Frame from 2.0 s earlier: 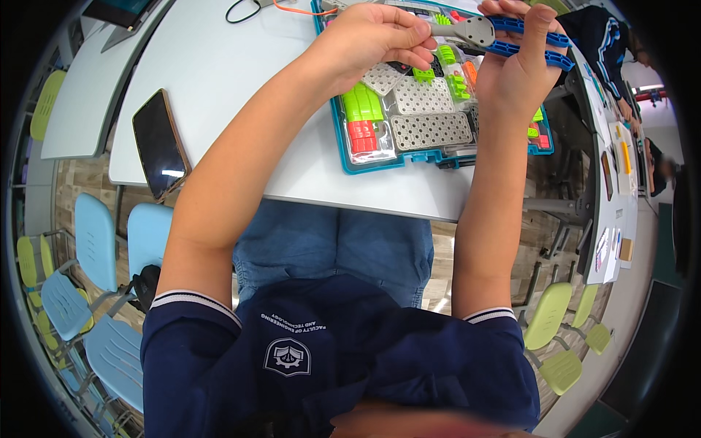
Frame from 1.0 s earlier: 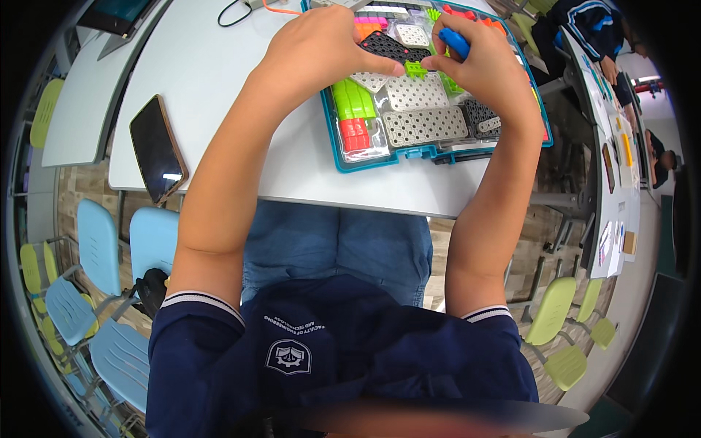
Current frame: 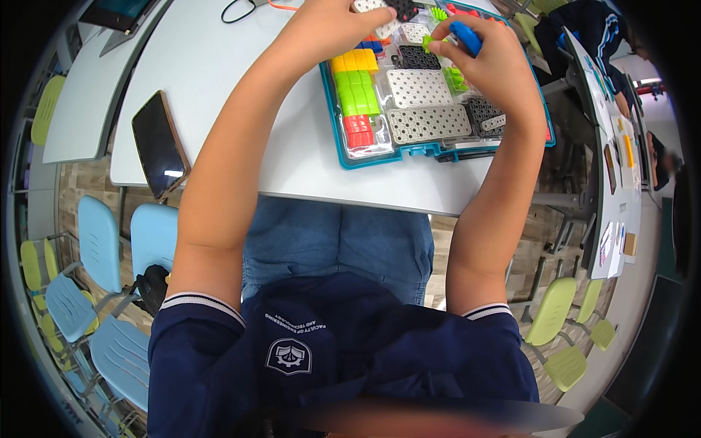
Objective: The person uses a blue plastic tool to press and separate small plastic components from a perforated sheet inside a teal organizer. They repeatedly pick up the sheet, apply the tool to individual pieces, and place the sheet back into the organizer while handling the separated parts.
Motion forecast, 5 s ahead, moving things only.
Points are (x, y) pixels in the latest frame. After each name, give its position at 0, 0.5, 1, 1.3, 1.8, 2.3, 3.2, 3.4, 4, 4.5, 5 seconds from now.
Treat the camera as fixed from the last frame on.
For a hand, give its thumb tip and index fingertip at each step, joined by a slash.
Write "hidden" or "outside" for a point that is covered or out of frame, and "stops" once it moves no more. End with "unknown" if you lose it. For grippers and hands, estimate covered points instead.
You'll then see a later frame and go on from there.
blue and gray plastic pliers: (466, 38) (501, 22) (492, 23) (489, 28) (455, 36) (471, 27) (457, 38) (444, 46) (494, 30) (528, 59) (524, 52)
black and white perforated plate assembly: (386, 13) (422, 13) (411, 9) (409, 22) (417, 51) (420, 22) (397, 9) (390, 4) (405, 16) (423, 40) (435, 66)
lime green connector block: (428, 44) (455, 1) (453, 8) (442, 15) (403, 32) (430, 18) (421, 39) (418, 55) stops
left hand: (387, 18)/(370, 15) (411, 10)/(412, 15) (398, 11)/(395, 18) (400, 20)/(388, 27) (409, 20)/(416, 37) (421, 26)/(415, 41) (386, 12)/(387, 14) (374, 5)/(379, 8) (397, 22)/(393, 25) (413, 50)/(406, 52) (432, 77)/(418, 76)
right hand: (431, 48)/(439, 38) (464, 5)/(472, 6) (461, 12)/(469, 7) (451, 27)/(458, 21) (411, 36)/(414, 23) (435, 25)/(442, 17) (426, 43)/(434, 29) (422, 53)/(428, 42) (452, 26)/(460, 25) (563, 7)/outside (584, 22)/(555, 2)

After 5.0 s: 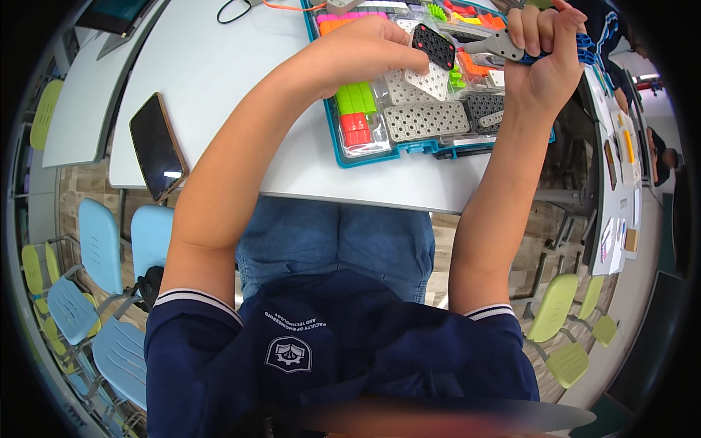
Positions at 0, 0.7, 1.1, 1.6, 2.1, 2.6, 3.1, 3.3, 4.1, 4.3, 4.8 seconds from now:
blue and gray plastic pliers: (521, 47) (512, 43) (512, 45) (494, 23) (478, 23) (427, 38) (501, 32) (497, 33) (496, 25) (492, 24) (489, 22)
black and white perforated plate assembly: (430, 62) (431, 63) (433, 60) (418, 33) (390, 9) (383, 5) (404, 4) (415, 9) (422, 9) (420, 8) (419, 2)
lime green connector block: (415, 49) (415, 49) (415, 49) (415, 49) (415, 49) (418, 52) (471, 8) (465, 5) (457, 3) (452, 3) (451, 1)
left hand: (429, 74)/(414, 73) (432, 74)/(420, 72) (431, 70)/(421, 68) (401, 40)/(398, 46) (373, 8)/(367, 9) outside/(365, 1) outside/(392, 3) (401, 8)/(407, 7) (404, 16)/(404, 10) (403, 12)/(400, 4) (399, 10)/outside
right hand: (581, 16)/outside outside (545, 2)/outside (538, 2)/outside outside (421, 57)/(411, 14) (472, 5)/outside (468, 8)/outside (452, 11)/outside (448, 13)/outside (445, 12)/outside

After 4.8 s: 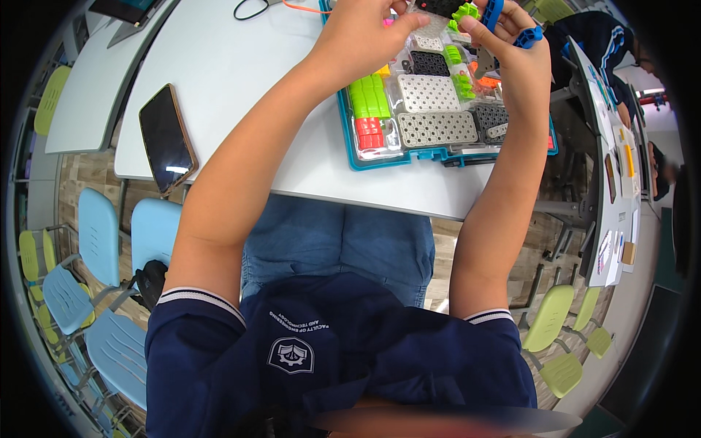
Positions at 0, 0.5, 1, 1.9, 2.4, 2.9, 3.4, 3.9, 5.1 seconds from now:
blue and gray plastic pliers: (501, 36) (492, 26) (509, 34) (503, 34) (514, 42) (512, 35) (464, 36) (469, 37) outside
black and white perforated plate assembly: (436, 13) (433, 5) (430, 8) (438, 12) (413, 6) (412, 9) (418, 22) (420, 20) hidden
lime green connector block: (467, 14) (462, 11) (453, 0) (463, 12) hidden hidden hidden hidden hidden
small red pin: hidden hidden hidden hidden (389, 39) (390, 33) (411, 54) (411, 52) hidden
left hand: (417, 19)/(419, 9) (399, 8)/outside (409, 16)/(413, 8) (420, 23)/(422, 10) (395, 5)/(415, 18) (395, 7)/(417, 13) (428, 22)/(446, 20) (422, 25)/(439, 22) outside
right hand: (460, 24)/(476, 5) (455, 23)/(464, 4) (474, 7)/outside (453, 17)/outside (518, 2)/outside (554, 13)/outside outside outside outside

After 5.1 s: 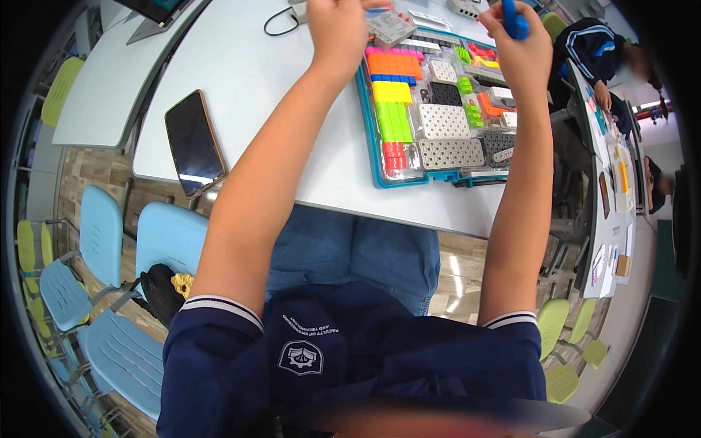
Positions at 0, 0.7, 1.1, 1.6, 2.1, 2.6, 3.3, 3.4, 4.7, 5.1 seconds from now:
blue and gray plastic pliers: (513, 20) outside outside outside (408, 29) (412, 31) (470, 13) (468, 14) (425, 1) (422, 1)
black and white perforated plate assembly: hidden outside outside outside (367, 2) (365, 1) (365, 6) (365, 7) (370, 2) (372, 3)
lime green connector block: hidden outside outside outside (379, 2) (377, 0) (377, 9) (377, 9) (381, 5) (382, 7)
left hand: outside outside (353, 8)/outside (407, 46)/(359, 7) (395, 46)/(371, 16) (391, 46)/(368, 14) (398, 52)/(369, 19) stops
right hand: (479, 19)/(492, 14) outside outside outside (440, 6)/(438, 1) (427, 48)/(428, 33) (496, 21)/(476, 12) (496, 22)/(477, 14) outside outside

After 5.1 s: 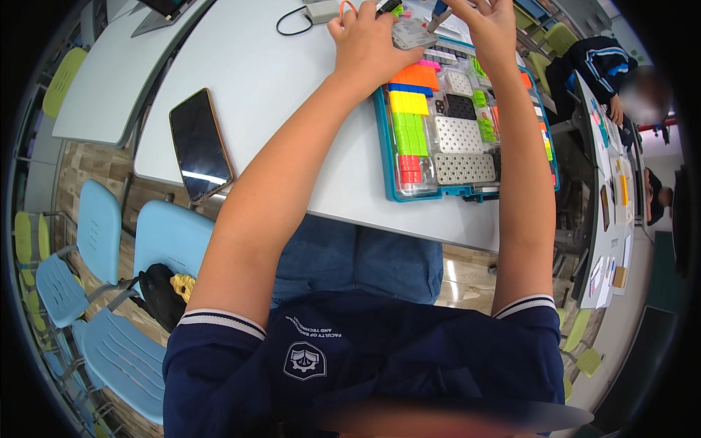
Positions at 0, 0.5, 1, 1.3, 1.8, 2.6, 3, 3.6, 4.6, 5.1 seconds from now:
blue and gray plastic pliers: (441, 10) (449, 9) (451, 10) (486, 19) (543, 44) (540, 62) (540, 61) (516, 55) (488, 55) (517, 57)
black and white perforated plate assembly: (388, 7) (391, 8) (392, 7) (392, 7) outside (444, 46) (454, 68) (457, 75) (452, 78) (450, 72)
lime green connector block: (399, 12) (401, 14) (402, 14) (401, 14) outside (465, 37) (478, 64) (481, 72) (477, 74) (476, 69)
small red pin: hidden (424, 27) (424, 26) (448, 30) (489, 41) (487, 56) (486, 52) (466, 57) (456, 64) (447, 57)
right hand: outside outside outside outside (570, 42)/(564, 35) (563, 62)/(558, 56) (565, 61)/(559, 53) (545, 46)/(546, 37) (500, 44)/(518, 31) (502, 50)/(547, 28)

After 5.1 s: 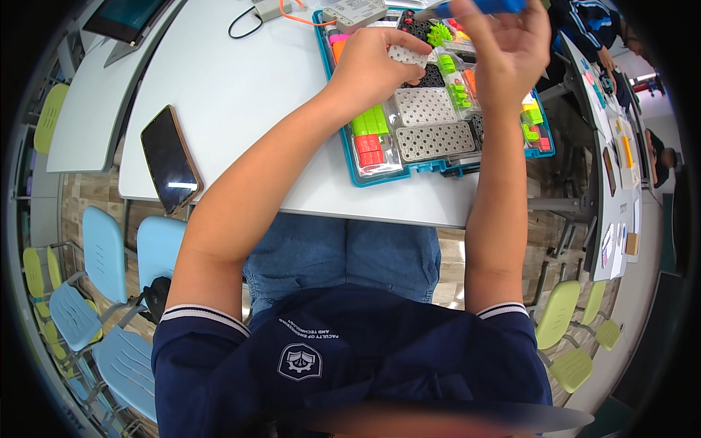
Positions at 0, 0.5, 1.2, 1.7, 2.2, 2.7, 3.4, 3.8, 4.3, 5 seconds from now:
blue and gray plastic pliers: (471, 7) (471, 18) (478, 19) (513, 34) (460, 47) (482, 39) (518, 47) (484, 27) (508, 29) (467, 49)
black and white perforated plate assembly: (411, 42) (403, 25) (406, 27) (394, 22) (396, 23) (400, 27) (399, 24) (411, 29) (415, 33) (406, 30)
lime green connector block: (439, 34) (428, 9) (431, 11) (418, 9) (421, 11) (425, 15) (431, 15) (436, 21) (443, 30) (434, 23)
lime green round piece: hidden hidden hidden (445, 64) (445, 64) (452, 55) (491, 16) (431, 21) (459, 18) (453, 48)
left hand: (419, 75)/(423, 55) (418, 55)/(420, 32) (425, 55)/(428, 34) (412, 50)/(413, 28) (413, 52)/(415, 31) (415, 57)/(419, 38) (413, 49)/(421, 33) (408, 51)/(423, 42) (417, 58)/(427, 43) (410, 53)/(419, 37)
right hand: (451, 3)/outside (436, 18)/outside (442, 22)/(468, 7) (497, 27)/(504, 12) (452, 72)/(454, 26) (462, 58)/(467, 31) (491, 15)/(496, 19) (435, 25)/(446, 16) (465, 16)/(470, 7) (459, 66)/(457, 40)

